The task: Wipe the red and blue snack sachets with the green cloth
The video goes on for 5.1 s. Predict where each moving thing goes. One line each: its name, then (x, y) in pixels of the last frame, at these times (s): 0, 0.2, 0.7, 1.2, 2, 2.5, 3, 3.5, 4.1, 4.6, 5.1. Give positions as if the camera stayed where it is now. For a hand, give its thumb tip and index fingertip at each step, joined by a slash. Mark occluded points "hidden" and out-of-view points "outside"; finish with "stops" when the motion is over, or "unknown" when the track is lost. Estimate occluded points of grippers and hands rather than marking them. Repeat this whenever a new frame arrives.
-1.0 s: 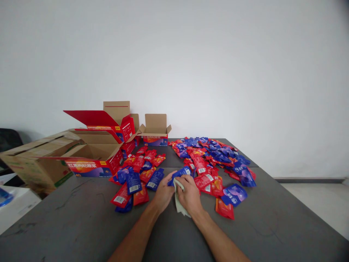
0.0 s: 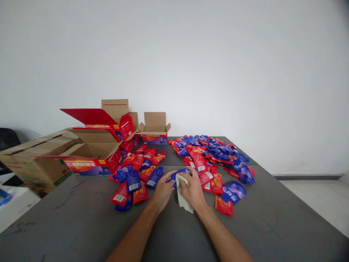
pale green cloth: (183, 196) (186, 196) (183, 199) (181, 201) (181, 198) (178, 201) (182, 197) (176, 207) (188, 202) (186, 208) (181, 202)
blue snack sachet: (178, 175) (175, 176) (169, 168) (174, 171) (171, 173) (171, 173) (175, 178) (173, 172) (154, 173) (153, 176) (153, 176)
blue snack sachet: hidden hidden (192, 174) (192, 174) (192, 174) (192, 174) (192, 174) (192, 174) (190, 174) (178, 179) (174, 173)
left hand: (177, 181)/(178, 171) (173, 177)/(171, 171) (172, 174)/(173, 172) (175, 185)/(176, 169) (170, 182)/(170, 168) (173, 177)/(173, 169) (176, 178)/(177, 171) (171, 175)/(174, 167) (158, 176)/(158, 169) (173, 183)/(176, 176) (175, 182)/(176, 174)
right hand: (183, 179)/(179, 174) (183, 177)/(181, 171) (179, 178)/(177, 175) (177, 184)/(172, 180) (178, 179)/(177, 175) (174, 184)/(171, 179) (180, 179)/(177, 174) (172, 189)/(166, 186) (186, 183)/(184, 176) (180, 191)/(174, 188) (178, 183)/(173, 179)

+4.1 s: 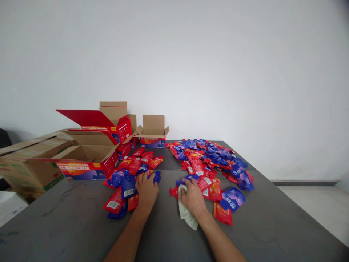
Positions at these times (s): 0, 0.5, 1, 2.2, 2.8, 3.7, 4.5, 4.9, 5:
pale green cloth: (185, 210) (183, 216) (178, 210) (177, 211) (180, 201) (178, 210) (174, 209) (176, 210) (176, 214)
blue snack sachet: (188, 180) (176, 185) (172, 179) (174, 177) (176, 184) (168, 177) stops
left hand: (154, 182)/(155, 174) (170, 189)/(173, 182) (172, 188)/(174, 180) (171, 195)/(175, 174) (173, 196)/(180, 178) (167, 188)/(166, 172) (167, 178)/(169, 174) unknown
right hand: (184, 189)/(182, 181) (177, 198)/(171, 194) (176, 190)/(170, 185) (175, 192)/(168, 187) (180, 184)/(176, 179) (175, 190)/(170, 185) (171, 190)/(168, 184) (173, 192)/(168, 187) (172, 194)/(166, 189)

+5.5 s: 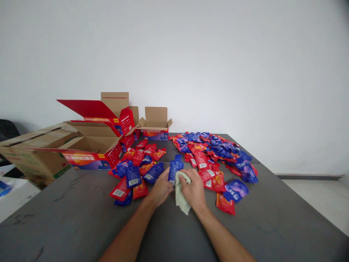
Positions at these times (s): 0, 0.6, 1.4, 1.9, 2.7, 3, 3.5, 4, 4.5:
pale green cloth: (181, 194) (187, 186) (192, 202) (190, 205) (184, 194) (184, 192) (184, 192) (188, 186) (180, 198)
blue snack sachet: (175, 170) (179, 180) (159, 166) (152, 171) stops
red snack sachet: hidden hidden (182, 184) (180, 184) (175, 175) (176, 170) (180, 173) (180, 181) (173, 168)
left hand: (176, 187)/(179, 166) (178, 192)/(187, 172) (161, 172)/(159, 161) (175, 182)/(174, 182) (173, 179)/(174, 171) (179, 179)/(177, 170) (180, 182)/(179, 166) (177, 188)/(187, 173) (173, 178)/(171, 165)
right hand: (182, 176)/(179, 172) (189, 171)/(186, 167) (191, 181)/(191, 180) (189, 182)/(189, 180) (185, 174)/(183, 174) (185, 173)/(184, 172) (183, 177)/(180, 173) (191, 169)/(187, 166) (178, 180)/(175, 174)

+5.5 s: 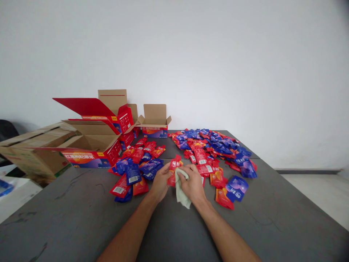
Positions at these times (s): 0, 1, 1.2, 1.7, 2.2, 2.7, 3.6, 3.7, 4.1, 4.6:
pale green cloth: (181, 190) (183, 199) (191, 193) (191, 197) (188, 201) (186, 196) (184, 188) (184, 188) (186, 184) (183, 187)
red snack sachet: (174, 170) (175, 168) (165, 162) (150, 170) stops
red snack sachet: (204, 169) (204, 169) (204, 169) (185, 172) (179, 173) (176, 173) (175, 176) (175, 176) (176, 177) (177, 180)
left hand: (176, 172)/(176, 162) (174, 173)/(178, 163) (165, 170)/(168, 159) (165, 172)/(166, 168) (175, 179)/(179, 171) (173, 179)/(176, 168) (178, 172)/(179, 166) (178, 174)/(180, 166) (181, 180)/(182, 164) (180, 185)/(186, 165)
right hand: (180, 173)/(178, 168) (179, 178)/(175, 176) (190, 173)/(188, 172) (187, 180)/(184, 177) (181, 185)/(176, 183) (181, 179)/(176, 176) (184, 171)/(180, 167) (183, 172)/(180, 168) (187, 167)/(186, 164) (184, 171)/(179, 167)

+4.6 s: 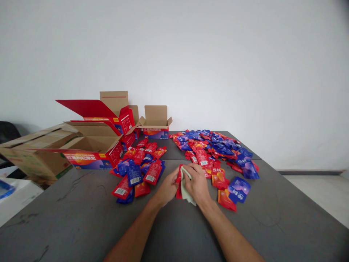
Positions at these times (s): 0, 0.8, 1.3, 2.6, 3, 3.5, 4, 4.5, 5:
pale green cloth: (186, 188) (185, 201) (183, 195) (189, 187) (183, 200) (190, 198) (190, 199) (187, 193) (186, 192)
red snack sachet: (179, 181) (174, 168) (171, 172) (179, 179) (179, 173) (162, 166) (168, 171) (168, 171) hidden
red snack sachet: hidden hidden hidden hidden hidden (177, 183) (181, 183) (178, 176) (178, 175)
left hand: (183, 186)/(188, 166) (179, 178)/(174, 160) (174, 175)/(169, 161) (181, 177)/(183, 166) (178, 174)/(181, 166) (167, 174)/(169, 165) (177, 183)/(183, 176) (175, 180)/(179, 172) (179, 182)/(179, 163)
right hand: (186, 172)/(181, 168) (181, 183)/(174, 180) (181, 175)/(179, 171) (190, 170)/(186, 165) (178, 181)/(173, 179) (187, 178)/(183, 176) (187, 179)/(186, 180) (187, 175)/(183, 170) (186, 173)/(182, 169)

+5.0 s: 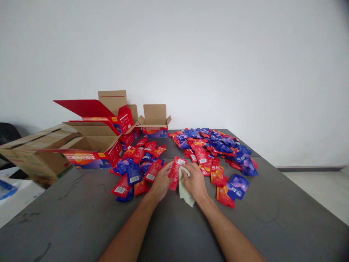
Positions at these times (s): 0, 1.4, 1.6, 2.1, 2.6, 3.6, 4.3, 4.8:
pale green cloth: (185, 189) (182, 195) (182, 194) (178, 191) (181, 195) (186, 195) (198, 185) (196, 188)
red snack sachet: (153, 171) (153, 171) (153, 171) (153, 171) (153, 171) (153, 171) (149, 171) (144, 169)
red snack sachet: (176, 173) (175, 169) (173, 170) (173, 165) (173, 167) (174, 168) (163, 169) (154, 166)
red snack sachet: (201, 156) (201, 156) (201, 156) (201, 156) (201, 156) (201, 156) (201, 156) (192, 160)
red and orange snack sachet: (205, 170) (205, 170) (205, 170) (205, 170) (205, 170) (205, 170) (206, 170) (195, 171)
left hand: (177, 180)/(177, 162) (174, 177)/(175, 160) (171, 174)/(170, 159) (176, 170)/(176, 162) (177, 171)/(175, 161) (174, 167)/(176, 160) (170, 176)/(173, 169) (161, 174)/(163, 165)
right hand: (184, 171)/(181, 167) (180, 176)/(175, 172) (179, 175)/(175, 171) (176, 175)/(174, 169) (179, 176)/(174, 172) (183, 176)/(179, 173) (197, 170)/(200, 168) unknown

